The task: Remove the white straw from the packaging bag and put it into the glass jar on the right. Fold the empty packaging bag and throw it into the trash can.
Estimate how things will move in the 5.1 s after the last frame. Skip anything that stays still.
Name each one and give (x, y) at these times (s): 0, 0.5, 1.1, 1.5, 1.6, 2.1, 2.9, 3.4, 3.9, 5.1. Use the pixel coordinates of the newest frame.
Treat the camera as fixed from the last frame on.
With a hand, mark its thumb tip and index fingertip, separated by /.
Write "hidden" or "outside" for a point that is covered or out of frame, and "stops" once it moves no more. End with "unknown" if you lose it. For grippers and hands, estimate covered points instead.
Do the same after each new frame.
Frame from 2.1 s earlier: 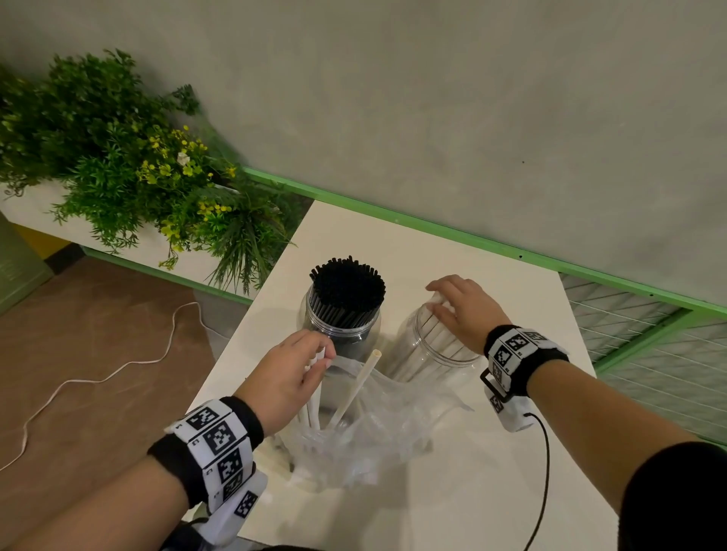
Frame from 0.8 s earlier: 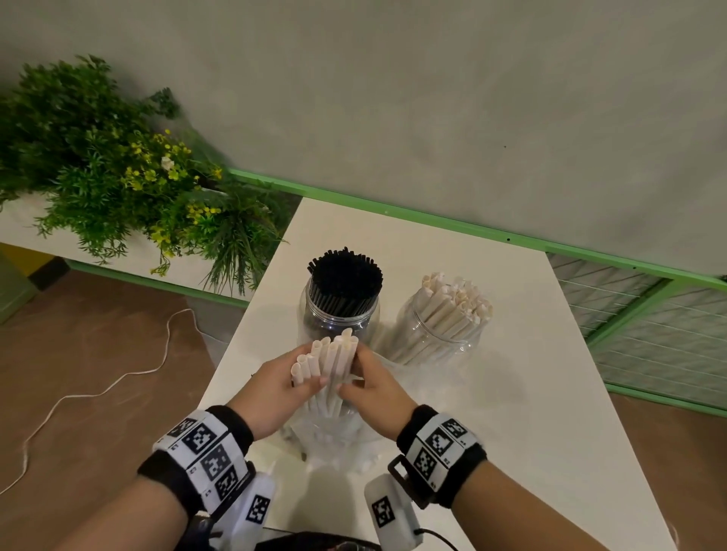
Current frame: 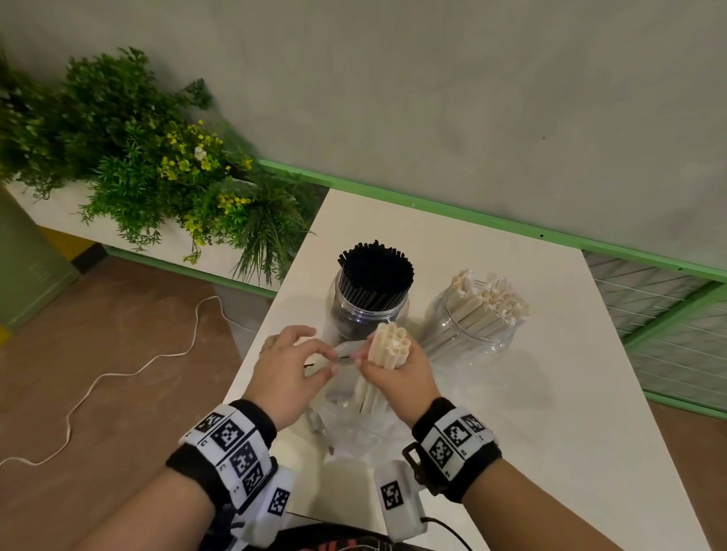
bundle of white straws: (379, 364) (409, 343) (571, 267) (557, 259) (555, 255) (527, 269) (505, 286) (489, 305) (484, 303) (517, 310)
translucent plastic bag marked XL: (352, 415) (359, 409) (419, 413) (419, 413) (419, 413) (419, 413) (419, 413) (419, 413) (419, 413) (414, 399)
left hand: (335, 365)/(336, 358) (328, 381)/(334, 366) (447, 346)/(456, 305) (441, 346)/(462, 312) (440, 345)/(464, 312) (439, 347)/(462, 318) (518, 307)/(474, 282) (486, 295)/(484, 257) (480, 290)/(476, 256) (412, 317)/(417, 320)
right hand: (359, 365)/(368, 349) (407, 305)/(423, 291) (585, 205)/(609, 192) (567, 196)/(589, 181) (557, 192)/(579, 174) (514, 231)/(534, 215) (473, 325)/(480, 286) (479, 323)/(507, 261) (480, 296)/(489, 261) (500, 354)/(503, 362)

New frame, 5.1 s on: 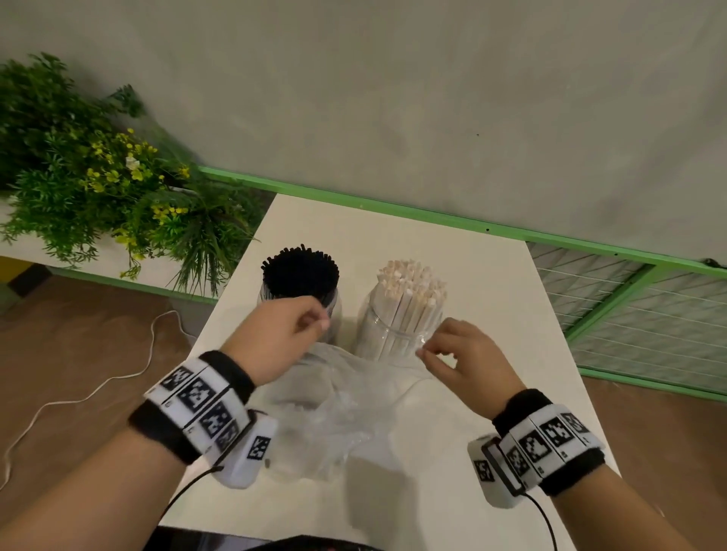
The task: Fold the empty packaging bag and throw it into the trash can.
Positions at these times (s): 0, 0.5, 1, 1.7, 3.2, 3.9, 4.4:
translucent plastic bag marked XL: (341, 403) (339, 403) (343, 393) (397, 305) (338, 315) (382, 290) (370, 305)
left hand: (326, 321)/(331, 323) (245, 350)/(247, 352) (358, 305)/(337, 308) (251, 245)/(255, 234) (224, 303)/(230, 286) (343, 272)/(367, 265) (362, 287)/(363, 272)
right hand: (419, 351)/(423, 359) (458, 371)/(433, 360) (349, 349)/(350, 306) (556, 228)/(544, 241) (414, 342)/(410, 310) (372, 351)/(402, 248) (362, 339)/(390, 307)

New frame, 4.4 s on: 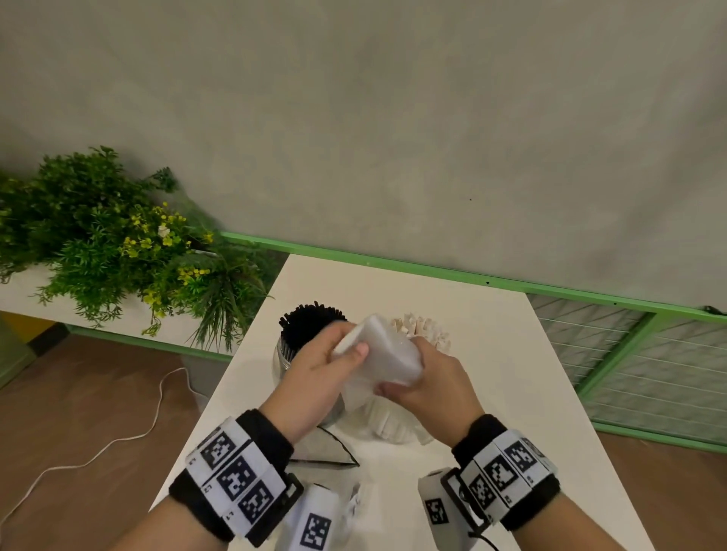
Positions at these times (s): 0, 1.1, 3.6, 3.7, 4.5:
translucent plastic bag marked XL: (378, 358) (392, 366) outside stops
frosted plastic bag with black zipper and lettering: (324, 466) (324, 466) (324, 466) (324, 466) (319, 503)
left hand: (373, 338)/(373, 325) (406, 355)/(427, 357) unknown
right hand: (373, 388)/(397, 357) (386, 345)/(400, 340) unknown

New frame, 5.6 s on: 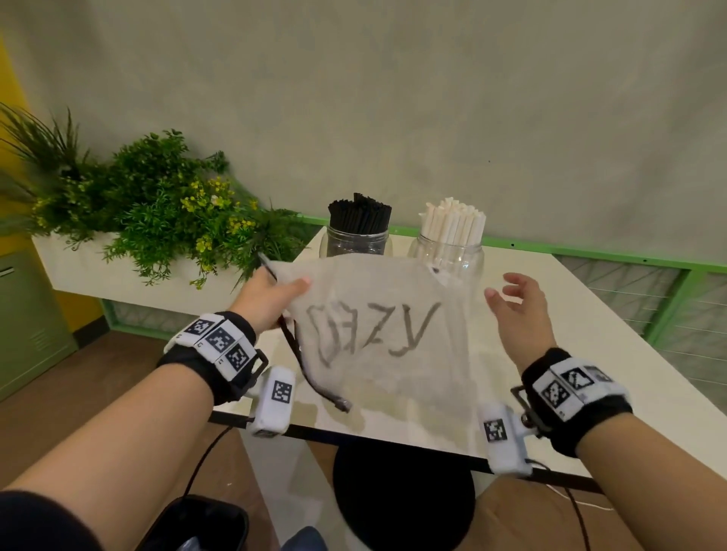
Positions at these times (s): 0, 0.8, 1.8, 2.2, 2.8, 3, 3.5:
frosted plastic bag with black zipper and lettering: (381, 335) (364, 361) (375, 399) (378, 385) (381, 387) (394, 390) (380, 358)
left hand: (307, 275)/(303, 277) (325, 400)/(323, 361) (314, 397)/(318, 329) (253, 411)/(287, 393) (298, 376)/(291, 351) (329, 377)/(332, 337) (374, 344)/(386, 345)
right hand: (492, 288)/(501, 277) (402, 422)/(395, 406) (419, 419)/(418, 353) (463, 464)/(445, 416) (418, 446)/(412, 379) (405, 426)/(404, 400) (410, 350)/(387, 343)

